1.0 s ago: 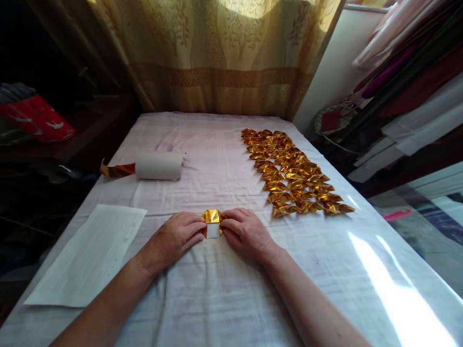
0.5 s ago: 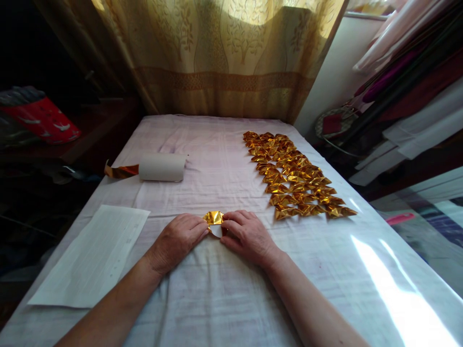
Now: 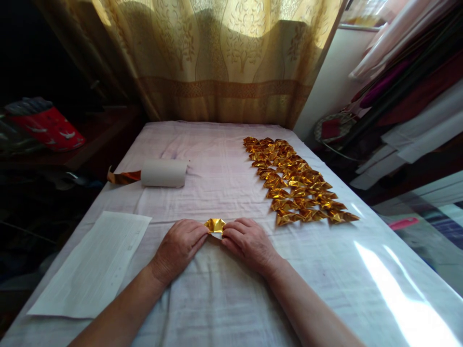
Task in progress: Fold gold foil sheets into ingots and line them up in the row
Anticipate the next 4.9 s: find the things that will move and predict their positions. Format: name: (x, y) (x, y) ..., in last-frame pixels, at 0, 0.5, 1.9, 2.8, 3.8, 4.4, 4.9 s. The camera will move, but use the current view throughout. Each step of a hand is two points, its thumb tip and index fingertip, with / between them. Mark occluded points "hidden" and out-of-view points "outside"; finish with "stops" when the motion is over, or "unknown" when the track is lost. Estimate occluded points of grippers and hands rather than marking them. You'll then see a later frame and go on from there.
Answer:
gold foil ingot: (216, 227) (216, 227) (216, 224) (218, 225) (215, 225) (214, 228) (212, 216)
left hand: (207, 235)/(209, 233) (205, 228)/(206, 227) (201, 230)/(210, 223) (210, 250)/(214, 225) (200, 249)/(205, 228) (199, 233)/(202, 228) (200, 215)/(200, 216)
right hand: (221, 240)/(222, 238) (226, 227)/(225, 230) (222, 239)/(221, 218) (221, 240)/(222, 218) (222, 237)/(224, 216) (229, 233)/(223, 224) (227, 212)/(221, 215)

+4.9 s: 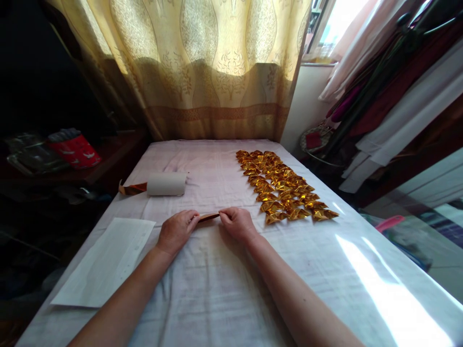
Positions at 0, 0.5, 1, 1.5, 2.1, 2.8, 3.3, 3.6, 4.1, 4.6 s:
gold foil ingot: (208, 218) (207, 206) (208, 207) (209, 210) (208, 210) (207, 208) (207, 206) (218, 182) (227, 154) (229, 156)
left hand: (198, 217)/(199, 218) (196, 207)/(198, 207) (197, 207)/(198, 209) (197, 208)/(197, 213) (197, 208)/(197, 213) (195, 206)/(196, 211) (197, 204)/(198, 208) (183, 196)/(190, 202) (172, 193)/(183, 201) (173, 193)/(184, 203)
right hand: (222, 214)/(217, 217) (219, 206)/(214, 204) (220, 207)/(216, 209) (220, 207)/(217, 211) (218, 207)/(216, 212) (218, 208)/(216, 208) (217, 203)/(218, 207) (227, 179)/(227, 182) (234, 151)/(236, 154) (235, 152)/(236, 154)

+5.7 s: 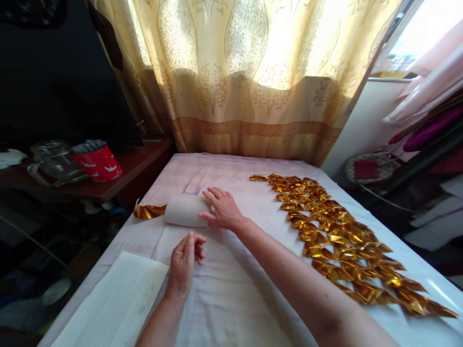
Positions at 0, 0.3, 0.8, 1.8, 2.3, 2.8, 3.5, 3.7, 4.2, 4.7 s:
gold foil sheet with white back: hidden (192, 210) (212, 219) (257, 273) (258, 284) (253, 274) (243, 317) (245, 328) (242, 301) (240, 292)
left hand: (194, 232)/(204, 242) (193, 232)/(206, 240) (193, 234)/(188, 225) (260, 296)/(266, 290) (234, 262)/(238, 245) (232, 256)/(233, 245) (244, 291)/(250, 278) (251, 311)/(261, 298) (237, 291)/(239, 271) (231, 277)/(232, 270)
right hand: (200, 213)/(203, 193) (200, 216)/(201, 202) (220, 229)/(219, 218) (278, 265)/(276, 245) (290, 295)/(274, 283) (288, 271)/(274, 259) (258, 340)/(248, 333) outside (245, 284)/(245, 278) (251, 276)/(250, 268)

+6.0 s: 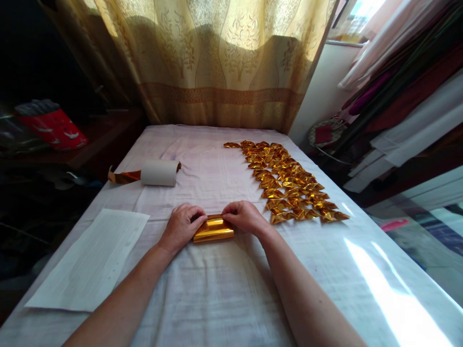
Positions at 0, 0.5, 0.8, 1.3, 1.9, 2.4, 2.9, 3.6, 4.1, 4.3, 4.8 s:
left hand: (203, 216)/(204, 218) (203, 215)/(202, 216) (201, 215)/(202, 217) (206, 228)/(202, 226) (208, 237)/(202, 226) (209, 237)/(203, 224) (216, 236)/(204, 223) (193, 232)/(204, 221) (197, 229)/(204, 225) (202, 233)/(204, 226) (195, 238)/(203, 225)
right hand: (226, 217)/(222, 220) (225, 216)/(223, 213) (224, 216)/(223, 217) (221, 220)/(217, 221) (213, 235)/(218, 227) (229, 235)/(220, 226) (228, 235)/(219, 226) (229, 235)/(220, 226) (205, 256)/(200, 233) (210, 269)/(204, 241) (227, 263)/(221, 238)

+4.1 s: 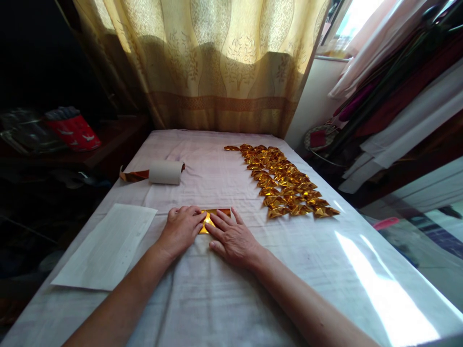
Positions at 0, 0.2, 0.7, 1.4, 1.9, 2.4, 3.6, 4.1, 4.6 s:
left hand: (200, 222)/(206, 219) (204, 226)/(206, 220) (199, 230)/(206, 219) (214, 232)/(209, 234) (207, 225)/(204, 229) (202, 221)/(199, 227) (202, 222)/(198, 228) (203, 222)/(205, 219) (223, 245)/(226, 228)
right hand: (208, 245)/(203, 225) (212, 257)/(207, 233) (228, 252)/(222, 230) (224, 233)/(224, 230) (226, 224)/(226, 228) (227, 221)/(230, 225) (226, 220)/(232, 225) (225, 221)/(226, 222) (226, 220)/(226, 222)

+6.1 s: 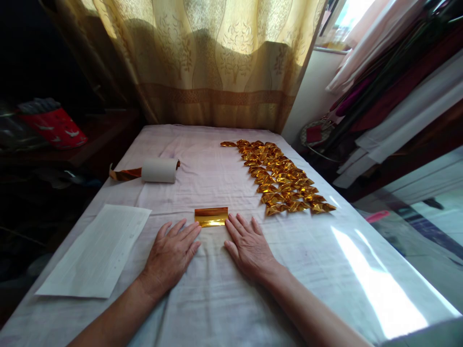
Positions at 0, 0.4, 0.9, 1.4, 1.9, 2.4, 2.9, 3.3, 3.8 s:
gold foil sheet with white back: (211, 217) (211, 217) (213, 216) (211, 229) (219, 215) (209, 223) (217, 220) stops
left hand: (197, 240)/(202, 228) (197, 226)/(194, 218) (198, 224)/(197, 224) (201, 217)/(197, 211) (211, 228)/(210, 212) (220, 234)/(212, 231) (207, 233)/(212, 228) (210, 237)/(213, 230) (206, 234)/(206, 236)
right hand: (225, 241)/(224, 222) (227, 230)/(223, 223) (233, 224)/(228, 213) (230, 225)/(228, 227) (232, 220)/(232, 228) (222, 234)/(214, 234) (230, 229)/(224, 214) (227, 235)/(221, 237) (231, 235)/(228, 233)

